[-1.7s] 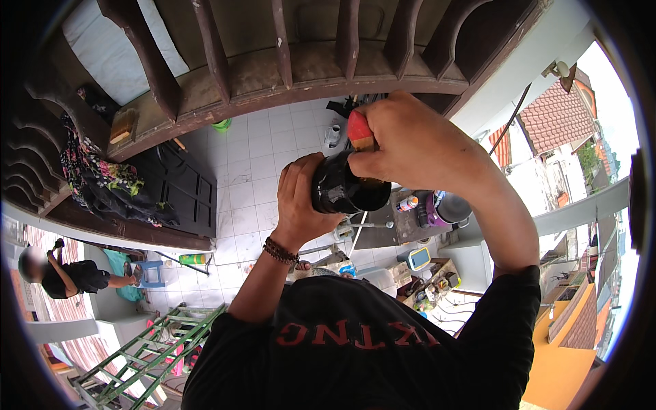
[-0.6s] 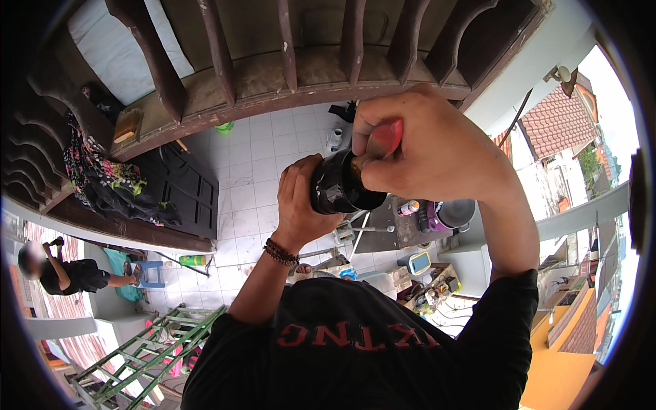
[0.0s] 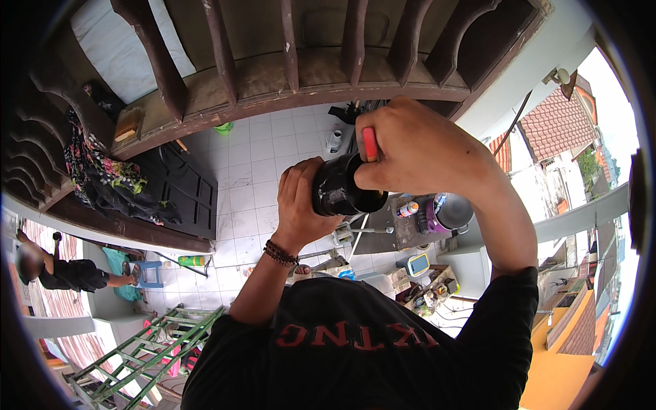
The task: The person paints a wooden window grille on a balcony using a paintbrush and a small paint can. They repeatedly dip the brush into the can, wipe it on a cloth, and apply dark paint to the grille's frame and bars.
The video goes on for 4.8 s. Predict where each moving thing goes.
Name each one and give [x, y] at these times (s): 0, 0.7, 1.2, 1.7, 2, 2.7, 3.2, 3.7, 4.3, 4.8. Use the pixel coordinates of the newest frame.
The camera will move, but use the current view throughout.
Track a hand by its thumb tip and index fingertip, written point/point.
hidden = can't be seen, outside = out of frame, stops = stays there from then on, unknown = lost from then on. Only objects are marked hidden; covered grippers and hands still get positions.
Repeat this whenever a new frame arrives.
small black paint can: [343, 188] [339, 186] [322, 175] [304, 149] [207, 98] [122, 87] [130, 78] [133, 77] [133, 71] [133, 71]
paintbrush with red-tipped handle: [370, 152] [355, 135] [384, 128] [400, 129] [436, 135] [437, 139] [449, 147] [451, 141] [487, 164] [542, 79]
left hand: [344, 198]/[323, 161] [337, 197]/[315, 161] [335, 197]/[300, 158] [331, 183]/[284, 138] [258, 125]/[200, 98] [151, 86]/[116, 99] [151, 86]/[113, 88] [159, 86]/[115, 84] outside outside
right hand: [375, 172]/[389, 157] [339, 142]/[359, 129] [407, 86]/[406, 102] [431, 130]/[415, 130] [468, 152]/[453, 145] [460, 177]/[460, 159] [456, 189]/[467, 174] [466, 186]/[473, 163] [491, 199]/[499, 186] [540, 102]/[540, 93]

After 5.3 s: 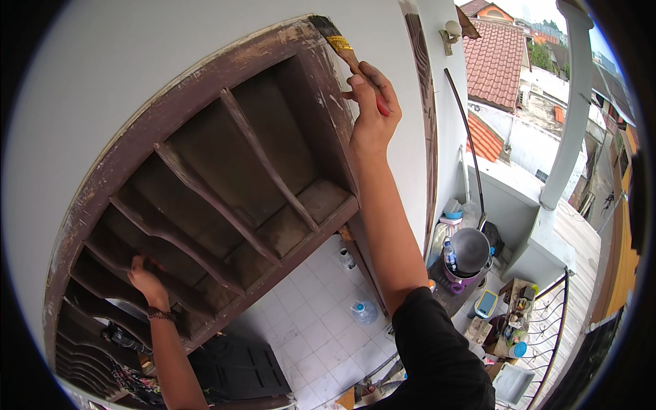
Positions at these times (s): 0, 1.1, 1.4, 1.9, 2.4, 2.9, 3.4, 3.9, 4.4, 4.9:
paintbrush with red-tipped handle: [348, 58] [347, 51] [347, 62] [340, 48] [337, 53] [345, 44] [339, 40] [341, 49] [355, 38] [361, 35]
right hand: [356, 77]/[360, 66] [358, 73]/[360, 61] [358, 78]/[360, 67] [352, 68]/[354, 60] [351, 68]/[353, 61] [344, 67]/[353, 51] [338, 63]/[344, 47] [360, 65]/[358, 54] [376, 46]/[369, 40] [377, 46]/[374, 39]

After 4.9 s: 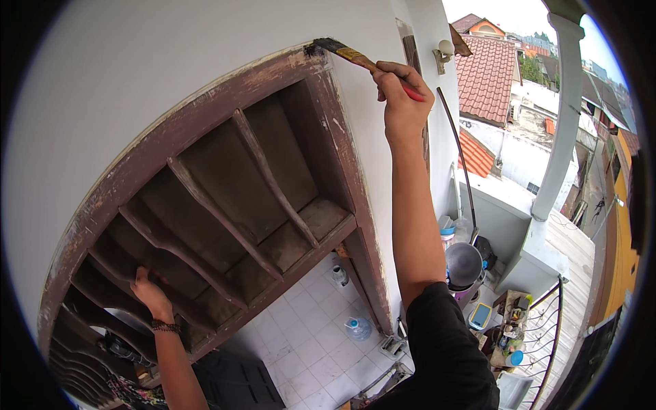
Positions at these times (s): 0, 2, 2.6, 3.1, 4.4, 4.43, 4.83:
paintbrush with red-tipped handle: [365, 63] [346, 77] [347, 63] [349, 76] [349, 76] [346, 77] [345, 69]
right hand: [380, 74]/[377, 67] [363, 89]/[353, 77] [358, 78]/[351, 67] [360, 82]/[352, 75] [363, 90]/[359, 81] [360, 93]/[356, 85] [354, 85]/[352, 80]

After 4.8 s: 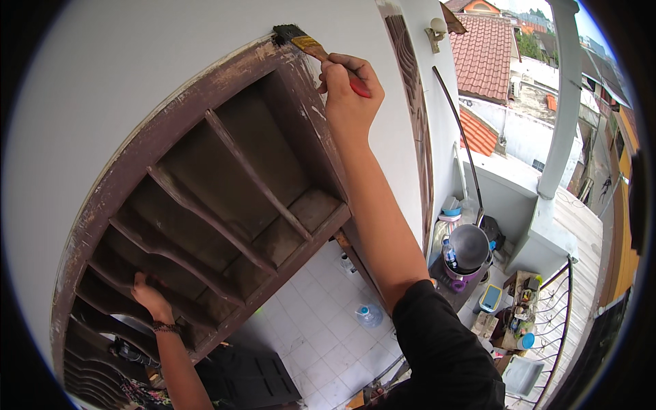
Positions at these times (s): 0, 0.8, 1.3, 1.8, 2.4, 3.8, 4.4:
paintbrush with red-tipped handle: [319, 53] [324, 50] [327, 47] [310, 72] [329, 50] [365, 166] [376, 150]
left hand: [139, 272]/[145, 269] [140, 272]/[146, 269] [141, 270]/[147, 268] [141, 270]/[146, 267] [143, 269]/[148, 267] [153, 256]/[158, 254] [149, 260]/[155, 264]
right hand: [330, 68]/[329, 64] [335, 60]/[336, 58] [330, 66]/[334, 55] [322, 92]/[317, 80] [338, 62]/[335, 52] [407, 154]/[388, 159] [414, 151]/[395, 156]

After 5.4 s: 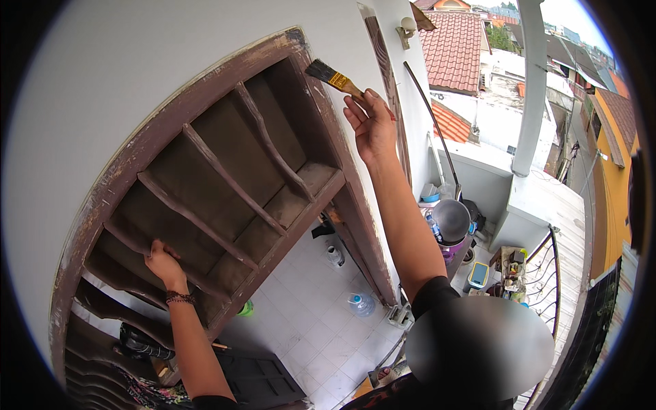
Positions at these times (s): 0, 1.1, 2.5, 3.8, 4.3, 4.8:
paintbrush with red-tipped handle: [345, 86] [321, 47] [323, 43] [325, 40] [330, 33] [325, 39]
right hand: [369, 94]/[363, 90] [337, 48]/[332, 49] [338, 42]/[332, 45] [340, 39]/[337, 41] [342, 33]/[341, 36] [337, 35]/[338, 39]

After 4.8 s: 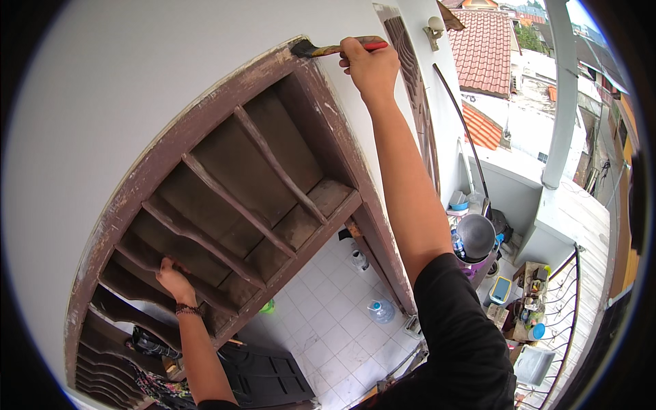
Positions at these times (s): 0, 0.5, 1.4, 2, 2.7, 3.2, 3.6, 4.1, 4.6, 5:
paintbrush with red-tipped handle: [334, 49] [333, 43] [343, 73] [328, 34] [242, 106] [335, 47] [216, 137] [349, 227] [280, 71] [251, 85]
left hand: [167, 258]/[173, 258] [167, 258]/[173, 257] [166, 262]/[171, 262] [167, 259]/[175, 260] [167, 260]/[174, 260] [169, 257]/[175, 259] [170, 256]/[176, 259] [190, 254]/[193, 253] [189, 257]/[191, 254] [183, 263]/[185, 259]
right hand: [347, 44]/[350, 48] [346, 38]/[347, 43] [347, 58]/[356, 68] [337, 18]/[341, 27] [248, 110]/[253, 100] [339, 44]/[343, 43] [219, 148]/[219, 127] [365, 221]/[363, 217] [273, 77]/[277, 65] [264, 78]/[267, 79]

